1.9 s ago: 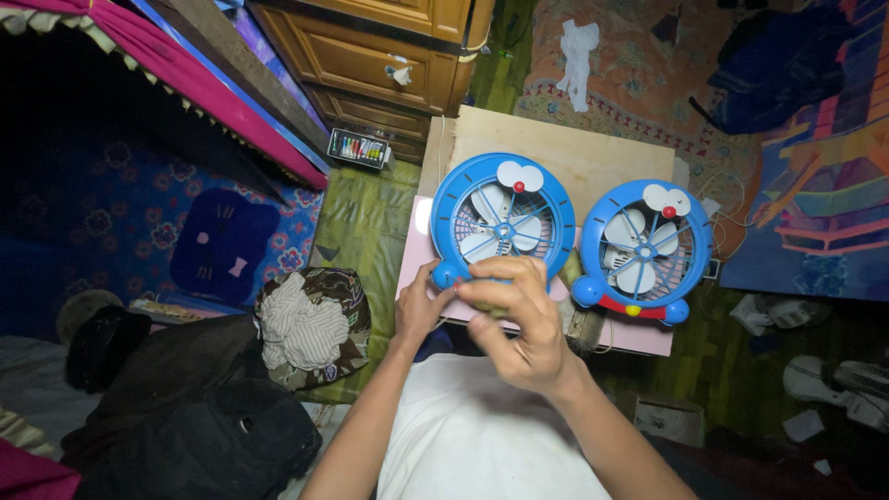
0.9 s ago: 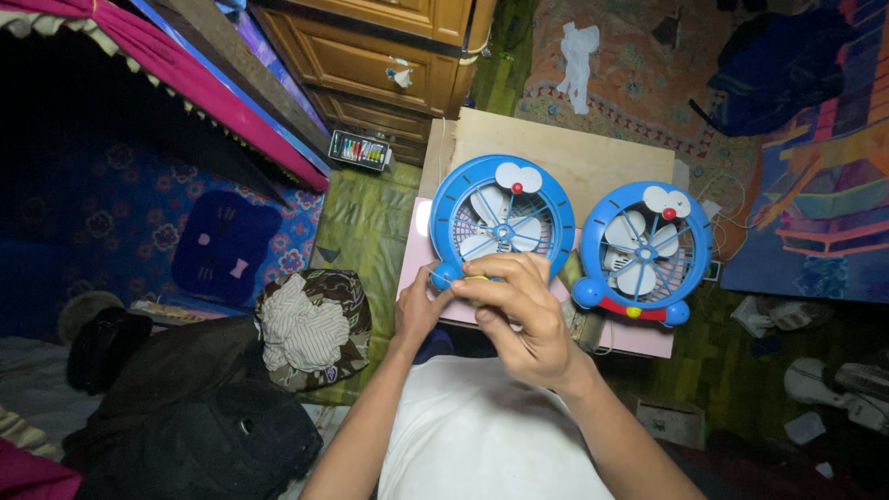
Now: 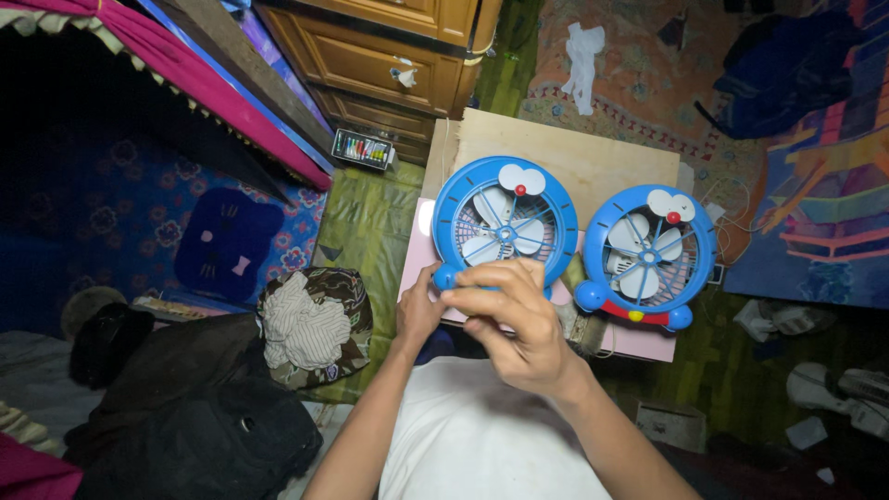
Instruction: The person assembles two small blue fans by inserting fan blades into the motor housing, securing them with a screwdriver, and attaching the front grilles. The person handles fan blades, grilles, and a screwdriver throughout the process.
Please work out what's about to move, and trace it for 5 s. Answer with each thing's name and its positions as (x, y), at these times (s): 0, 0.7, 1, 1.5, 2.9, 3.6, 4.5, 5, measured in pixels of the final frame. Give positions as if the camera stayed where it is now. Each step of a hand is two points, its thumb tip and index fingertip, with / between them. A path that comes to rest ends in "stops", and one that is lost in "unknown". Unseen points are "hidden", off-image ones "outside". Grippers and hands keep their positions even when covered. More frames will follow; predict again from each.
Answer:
yellow and black screwdriver: (492, 300) (496, 300) (495, 299) (492, 311) (490, 298) (512, 277) (563, 265) (577, 255)
blue Doraemon front grille: (506, 233) (506, 233) (506, 233) (506, 233) (506, 233) (506, 233) (508, 230) (522, 215)
left hand: (453, 293)/(438, 264) (455, 293)/(437, 264) (455, 291)/(436, 263) (453, 293)/(435, 264) (454, 293)/(436, 264) (455, 291)/(437, 263) (461, 239)/(431, 207) (462, 218)/(438, 189)
right hand: (464, 323)/(452, 298) (469, 319)/(462, 291) (470, 313)/(461, 289) (459, 331)/(461, 299) (469, 321)/(455, 298) (529, 301)/(539, 267) (544, 263)/(583, 241) (562, 250)/(589, 232)

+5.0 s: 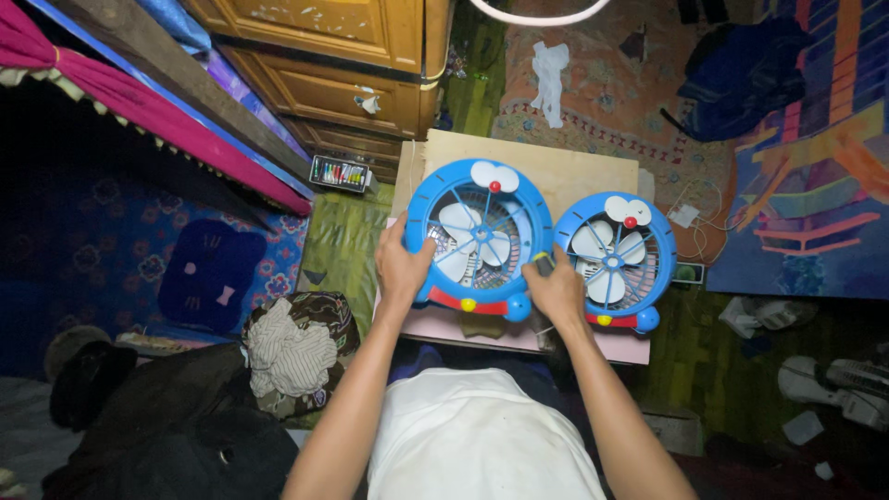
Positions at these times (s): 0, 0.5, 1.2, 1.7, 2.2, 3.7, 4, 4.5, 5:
yellow and black screwdriver: (545, 269) (611, 302) (675, 332) (687, 249) (688, 256) (704, 161) (666, 114) (618, 139) (609, 156)
blue Doraemon front grille: (482, 233) (576, 232) (652, 216) (604, 223) (604, 224) (631, 101) (599, 99) (558, 152) (552, 166)
left hand: (430, 239)/(405, 212) (525, 248)/(517, 218) (541, 222)/(527, 209) (500, 211)/(509, 204) (524, 232)/(505, 203) (412, 240)/(403, 230) (413, 242)/(401, 231) (433, 232)/(408, 216) (440, 233)/(407, 216)
right hand: (528, 265)/(555, 246) (591, 266)/(587, 273) (663, 246)/(647, 243) (658, 247)/(663, 252) (657, 252)/(662, 251) (673, 141)/(675, 145) (645, 125)/(648, 127) (608, 156)/(607, 153) (598, 178)/(616, 156)

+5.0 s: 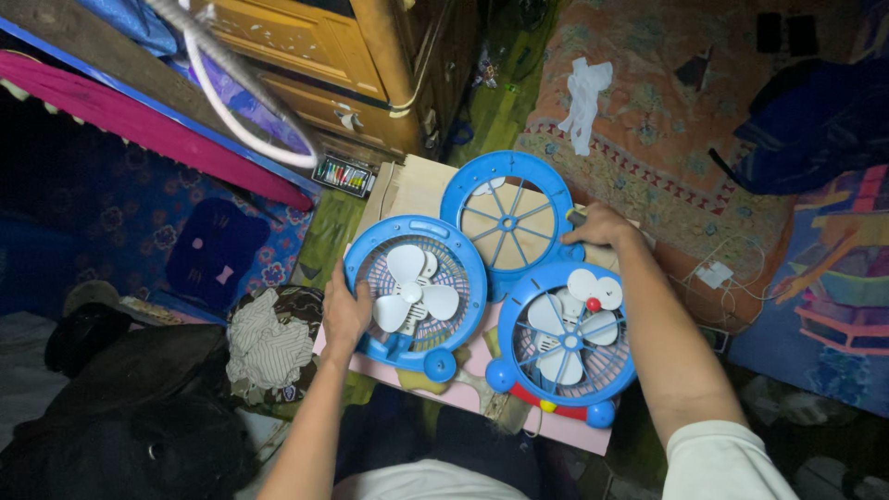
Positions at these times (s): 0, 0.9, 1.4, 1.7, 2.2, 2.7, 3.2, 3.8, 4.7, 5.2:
yellow and black screwdriver: (578, 219) (652, 478) outside (370, 483) (351, 439) (339, 432) (331, 428) (303, 428) (304, 424) (313, 441)
blue Doraemon front grille: (507, 224) (481, 242) stops
blue fan housing with white blades: (413, 293) (401, 293) (414, 302) (385, 311) stops
left hand: (363, 282)/(335, 258) (322, 335)/(333, 322) (343, 340)/(353, 327) (353, 348)/(308, 293) (345, 343)/(317, 289) stops
right hand: (561, 242)/(588, 220) (607, 472)/(705, 498) (374, 499)/outside (354, 473)/(389, 481) (342, 435)/(367, 430) (332, 429)/(351, 420) (325, 425)/(347, 428) (304, 429)/(309, 431) (307, 434)/(305, 415) (318, 441)/(311, 449)

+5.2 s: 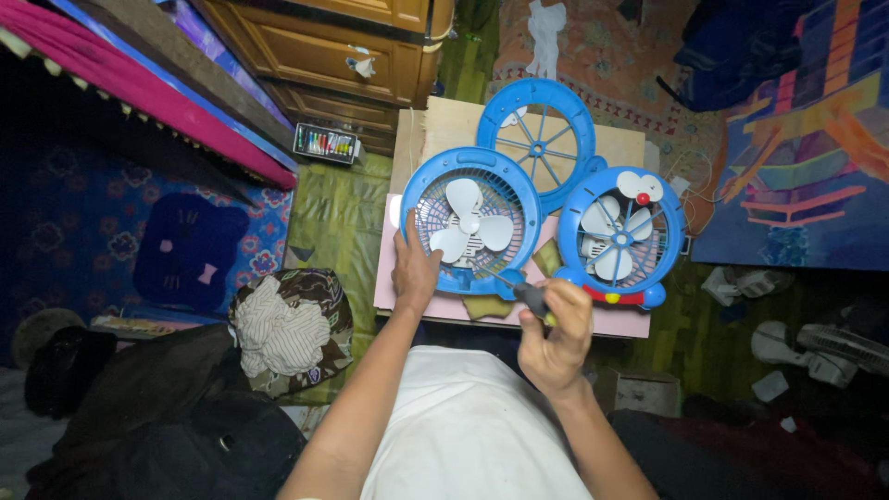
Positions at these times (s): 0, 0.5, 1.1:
yellow and black screwdriver: (529, 296) (514, 292) (503, 296)
right hand: (521, 304)/(546, 293) (509, 301)/(531, 288) (486, 304)/(499, 280)

